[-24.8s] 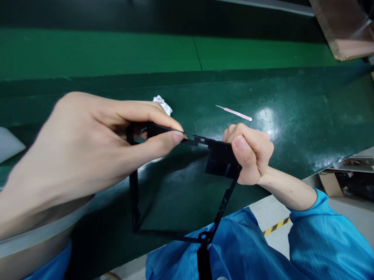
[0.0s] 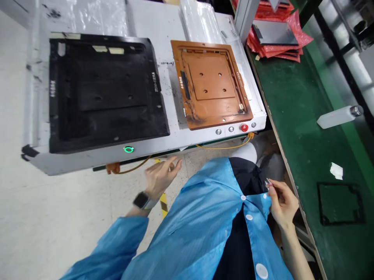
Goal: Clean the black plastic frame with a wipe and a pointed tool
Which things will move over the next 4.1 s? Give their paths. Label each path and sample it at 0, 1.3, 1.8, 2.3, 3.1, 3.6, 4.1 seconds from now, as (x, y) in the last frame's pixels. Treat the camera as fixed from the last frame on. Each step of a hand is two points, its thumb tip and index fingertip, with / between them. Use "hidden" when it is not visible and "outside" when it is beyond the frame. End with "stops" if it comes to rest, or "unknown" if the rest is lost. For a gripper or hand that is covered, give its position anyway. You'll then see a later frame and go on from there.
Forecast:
pink pointed tool: (271, 186) (298, 201) (315, 211) (331, 220) (325, 221) hidden hidden
white wipe: hidden (289, 186) (314, 201) (329, 203) (320, 203) (325, 218) (366, 242)
right hand: (270, 188)/(269, 182) (294, 195)/(289, 192) (316, 210)/(312, 211) (342, 226)/(324, 220) (323, 209)/(316, 212) (329, 221)/(331, 217) (359, 232)/(362, 227)

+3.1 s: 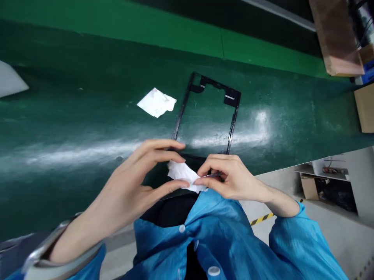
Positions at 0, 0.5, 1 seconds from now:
white wipe: (186, 176) (203, 184) (239, 149)
right hand: (189, 187)/(198, 184) (206, 184)/(205, 173) (231, 141)/(225, 137)

